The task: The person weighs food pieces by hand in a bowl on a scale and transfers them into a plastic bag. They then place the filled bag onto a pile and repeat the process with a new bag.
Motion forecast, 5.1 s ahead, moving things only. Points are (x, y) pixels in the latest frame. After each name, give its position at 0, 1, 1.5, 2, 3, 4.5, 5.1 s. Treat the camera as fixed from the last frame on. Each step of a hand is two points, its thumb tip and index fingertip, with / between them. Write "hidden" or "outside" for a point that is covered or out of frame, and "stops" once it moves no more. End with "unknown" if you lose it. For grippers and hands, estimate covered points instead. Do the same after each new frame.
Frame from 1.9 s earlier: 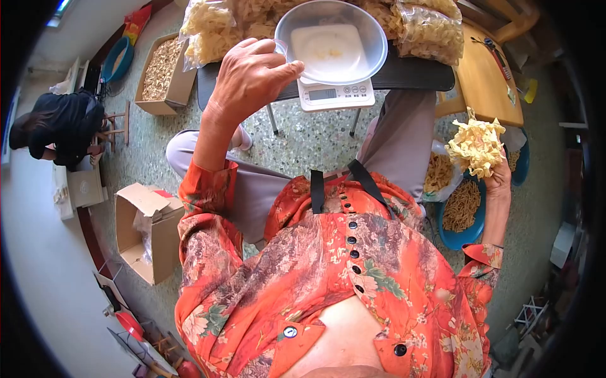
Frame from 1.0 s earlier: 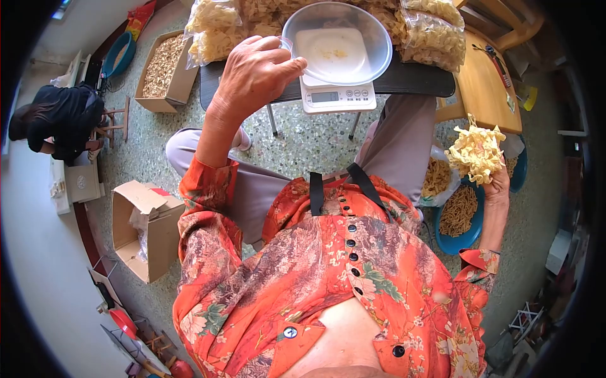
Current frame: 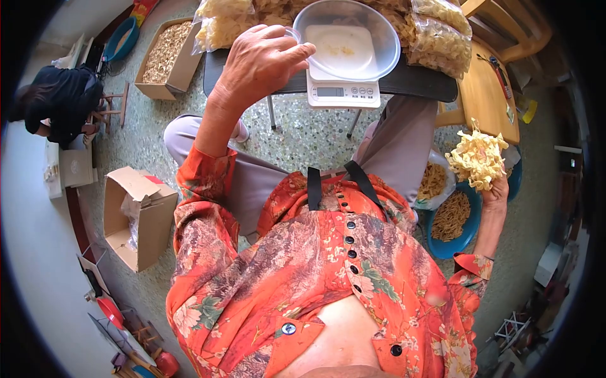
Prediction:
clear zip bag of dried yellow strips: (294, 35) (253, 77) (254, 79) (260, 78) (268, 68) (264, 61) (266, 61)
large handful of dried yellow strips: (477, 158) (502, 141) (505, 130) (511, 92) (404, 25) (355, 31) (353, 33)
left hand: (304, 64)/(309, 53) (264, 54)/(265, 48) (276, 55)/(274, 51) (277, 49)/(279, 45) (282, 41)/(277, 35) (281, 37)/(279, 30) (281, 35)/(278, 29)
right hand: (496, 158)/(488, 146) (519, 148)/(511, 133) (525, 135)/(515, 120) (532, 98)/(521, 81) outside (342, 20)/outside (370, 11)/(367, 0)

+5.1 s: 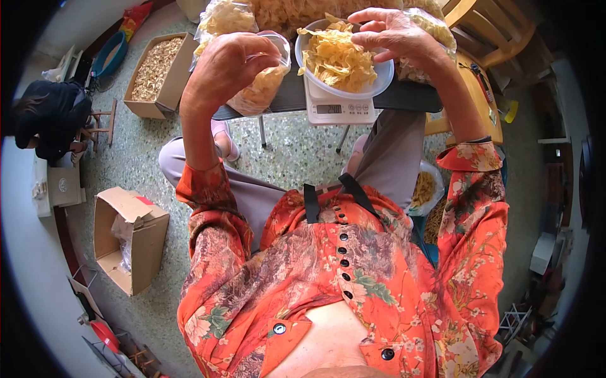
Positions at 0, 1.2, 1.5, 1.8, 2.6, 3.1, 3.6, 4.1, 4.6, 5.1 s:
clear zip bag of dried yellow strips: (259, 85) (257, 85) (255, 85) (254, 86) (247, 82) (249, 77) (250, 67) (239, 66) (235, 61) (222, 60)
left hand: (274, 61)/(271, 54) (271, 59)/(269, 51) (269, 59)/(267, 52) (265, 60)/(261, 54) (250, 58)/(245, 51) (255, 53)/(250, 47) (238, 52)/(239, 45) (222, 50)/(225, 44) (221, 46)/(222, 42) (208, 48)/(207, 45)
right hand: (355, 36)/(351, 25) (338, 42)/(349, 23) (339, 45)/(353, 26) (357, 34)/(361, 25) (427, 181)/(430, 178) (397, 202)/(412, 189) (395, 197)/(407, 189) (420, 193)/(424, 189) (418, 188)/(422, 174) (417, 183)/(419, 172)

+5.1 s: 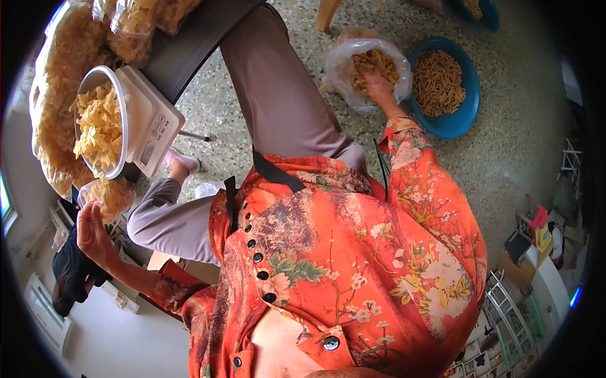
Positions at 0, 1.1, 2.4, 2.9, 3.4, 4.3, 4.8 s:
clear zip bag of dried yellow strips: (108, 198) (113, 189) (119, 192) (118, 202) (121, 203) (123, 201) (119, 208)
small handful of dried yellow strips: hidden (391, 69) (92, 60) (86, 95) (92, 128) hidden hidden
left hand: (94, 208)/(93, 203) (99, 199)/(97, 194) (110, 187)/(105, 186) (106, 193)/(101, 191) (110, 194)/(105, 194) (111, 192)/(106, 192) (107, 199)/(102, 197)
right hand: (366, 84)/(361, 73) (389, 70)/(389, 63) (93, 61)/(86, 50) (88, 103)/(90, 93) (97, 136)/(92, 124) (108, 120)/(103, 105) (106, 119)/(101, 108)

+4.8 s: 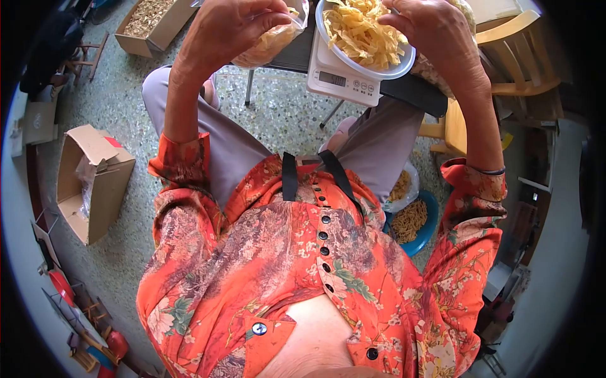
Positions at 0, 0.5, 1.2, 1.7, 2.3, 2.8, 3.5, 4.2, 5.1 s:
clear zip bag of dried yellow strips: (271, 40) (267, 35) (242, 27) (302, 138) (294, 136) (306, 157) (336, 169) (341, 173) (370, 154)
left hand: (285, 20)/(287, 11) (278, 14)/(277, 4) (240, 7)/outside (309, 169)/(314, 158) (297, 168)/(302, 158) (288, 179)/(297, 167) (317, 183)/(327, 163) (325, 191)/(320, 181) (346, 192)/(375, 178)
right hand: (393, 23)/(401, 18) (397, 17)/(397, 7) (420, 28)/(423, 8) (293, 184)/(296, 115) (307, 153)/(313, 134) (326, 166)/(330, 160) (346, 169)/(348, 159) (355, 177)/(363, 171) (316, 207)/(345, 119)

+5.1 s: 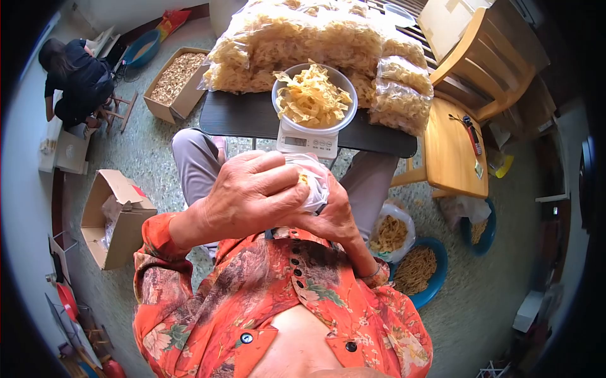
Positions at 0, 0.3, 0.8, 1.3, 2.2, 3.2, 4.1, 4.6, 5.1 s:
clear zip bag of dried yellow strips: (309, 182) (289, 160) (206, 51) (229, 15) outside (269, 40) (291, 44) (288, 43) (285, 43)
left hand: (290, 206)/(301, 192) (288, 167)/(273, 132) (197, 49)/(180, 24) outside outside (311, 20)/(307, 9) (316, 17)/(307, 16) (317, 22)/(308, 20) (312, 23)/(304, 18)
right hand: (280, 224)/(296, 164) (276, 196)/(302, 128) (212, 117)/(225, 49) (225, 56)/(244, 22) (278, 3)/outside (374, 38)/(386, 40) (373, 40)/(381, 38) (375, 44)/(383, 41) (344, 23)/(349, 13)

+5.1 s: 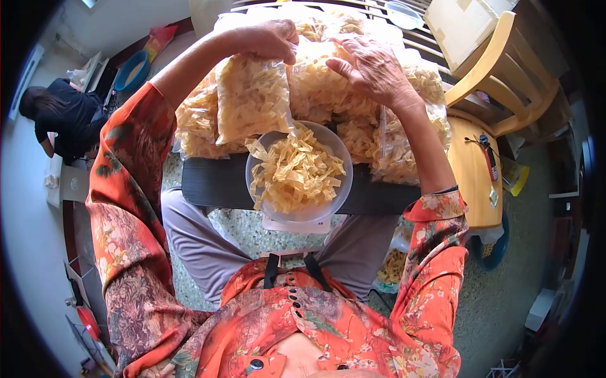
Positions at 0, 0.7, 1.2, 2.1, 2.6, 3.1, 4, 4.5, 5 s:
clear zip bag of dried yellow strips: (254, 96) (240, 79) (242, 62) (252, 5) (221, 19) outside (200, 0) (227, 4) (235, 9)
left hand: (288, 60)/(276, 56) (277, 24)/(268, 34) unknown

